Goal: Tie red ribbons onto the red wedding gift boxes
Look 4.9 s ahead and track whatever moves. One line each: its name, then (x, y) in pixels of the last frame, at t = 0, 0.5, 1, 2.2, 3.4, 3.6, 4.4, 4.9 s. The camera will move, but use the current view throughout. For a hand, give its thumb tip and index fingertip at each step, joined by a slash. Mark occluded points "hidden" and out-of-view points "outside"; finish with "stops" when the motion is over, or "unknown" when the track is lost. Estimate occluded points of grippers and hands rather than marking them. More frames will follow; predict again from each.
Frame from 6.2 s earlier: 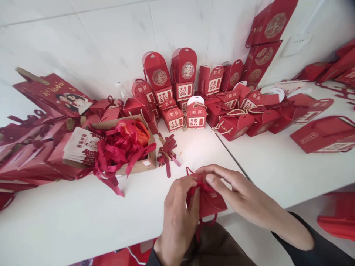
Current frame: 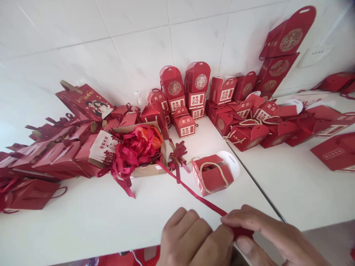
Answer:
red gift box with gold rope handles: (214, 174) (216, 173) (214, 174) (214, 174) (214, 175) (212, 190) (210, 190) (209, 191)
red satin ribbon: (208, 203) (242, 213) (272, 221) hidden (262, 215) (254, 203) (246, 199) (242, 195)
small dark red strap: hidden (156, 190) hidden (167, 161) hidden hidden hidden hidden
left hand: (214, 227)/(227, 234) (202, 168)/(206, 168) (162, 197)/(166, 185) (167, 167)/(168, 162) (208, 176)/(214, 181) (208, 181)/(216, 176) (207, 187)/(215, 184) (210, 186)/(215, 188)

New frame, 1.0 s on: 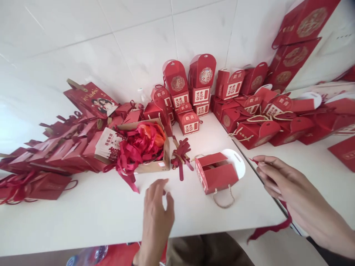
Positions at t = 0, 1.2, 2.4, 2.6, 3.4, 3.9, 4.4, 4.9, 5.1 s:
red gift box with gold rope handles: (219, 172) (219, 172) (218, 173) (215, 188) (213, 189) (212, 189) (212, 190) (207, 190) (205, 190)
red satin ribbon: (280, 224) hidden (269, 216) (260, 203) (252, 199) (248, 195) (236, 193) (245, 227) (244, 229)
left hand: (166, 193)/(169, 181) (170, 164)/(171, 158) (211, 174)/(218, 179) (211, 179)/(220, 174) (211, 185)/(219, 182) (214, 184)/(219, 186) (196, 182)/(200, 183) (189, 183)/(186, 178) (186, 183)/(182, 177)

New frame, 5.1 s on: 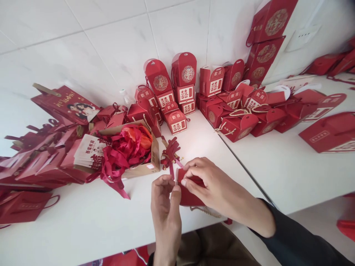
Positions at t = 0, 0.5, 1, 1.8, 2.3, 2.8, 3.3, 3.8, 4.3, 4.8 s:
red gift box with gold rope handles: (192, 188) (192, 189) (194, 185) (199, 185) (204, 190) (205, 199) (205, 202) (202, 203) (202, 202) (204, 201)
red satin ribbon: (229, 220) (228, 218) (182, 181) (203, 181) (179, 186) (198, 182) (189, 178) (192, 181) (200, 195) (196, 188)
left hand: (173, 184)/(170, 179) (172, 180)/(171, 176) (147, 185)/(152, 191) (173, 176)/(177, 169) (161, 175)/(173, 169) (189, 175)/(197, 177) (197, 175)/(194, 200) (194, 179)/(203, 177) (198, 184)/(200, 183) (189, 184)/(198, 179)
right hand: (184, 179)/(185, 185) (180, 178)/(180, 182) (195, 178)/(190, 160) (225, 183)/(222, 186) (221, 180)/(214, 175) (211, 187)/(202, 179) (202, 175)/(182, 159) (206, 171)/(201, 172) (208, 190)/(206, 194) (198, 178)/(209, 193)

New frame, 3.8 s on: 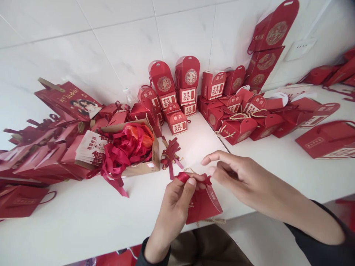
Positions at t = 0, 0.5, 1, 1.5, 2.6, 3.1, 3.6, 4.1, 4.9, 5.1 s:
red satin ribbon: (193, 180) (200, 193) (196, 187) (197, 182) (197, 189) (199, 194) (187, 178) (188, 175) (196, 184) (198, 184)
left hand: (195, 177)/(203, 176) (198, 183)/(200, 182) (189, 182)/(199, 178) (189, 188)/(196, 181) (169, 199)/(178, 199) (165, 197)/(172, 194) (199, 180)/(198, 202) (197, 184)/(196, 194) (180, 188)/(178, 177) (194, 197)/(192, 177)
right hand: (207, 170)/(202, 171) (208, 189)/(206, 193) (198, 178)/(208, 193) (203, 171)/(210, 184) (220, 164)/(222, 174) (226, 164)/(232, 177) (196, 177)/(185, 167) (195, 177)/(192, 171) (201, 190)/(198, 193) (205, 187)/(200, 190)

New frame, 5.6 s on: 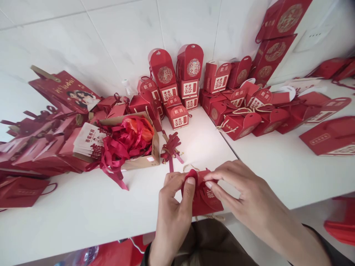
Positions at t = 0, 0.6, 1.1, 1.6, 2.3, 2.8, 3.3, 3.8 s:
red satin ribbon: (196, 178) (198, 176) (197, 181) (194, 179) (194, 184) (198, 182) (199, 186) (201, 187)
left hand: (192, 177)/(200, 181) (193, 174)/(199, 181) (201, 182)/(207, 187) (195, 174)/(196, 195) (196, 178)/(201, 182) (193, 185)/(197, 176) (190, 188)/(196, 186) (185, 194)/(190, 192)
right hand: (211, 178)/(204, 178) (206, 177)/(200, 173) (201, 178)/(193, 180) (204, 172)/(201, 177) (203, 184)/(202, 189) (203, 180)/(193, 163) (201, 179)/(193, 180) (214, 176)/(212, 180)

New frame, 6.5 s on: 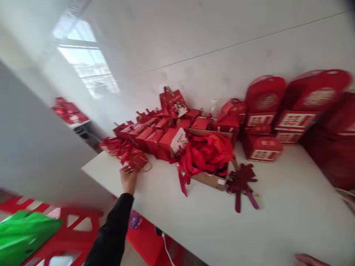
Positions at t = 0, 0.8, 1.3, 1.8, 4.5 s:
red gift box with gold rope handles: hidden hidden outside (342, 229) (333, 233)
red satin ribbon: (129, 154) (136, 151) stops

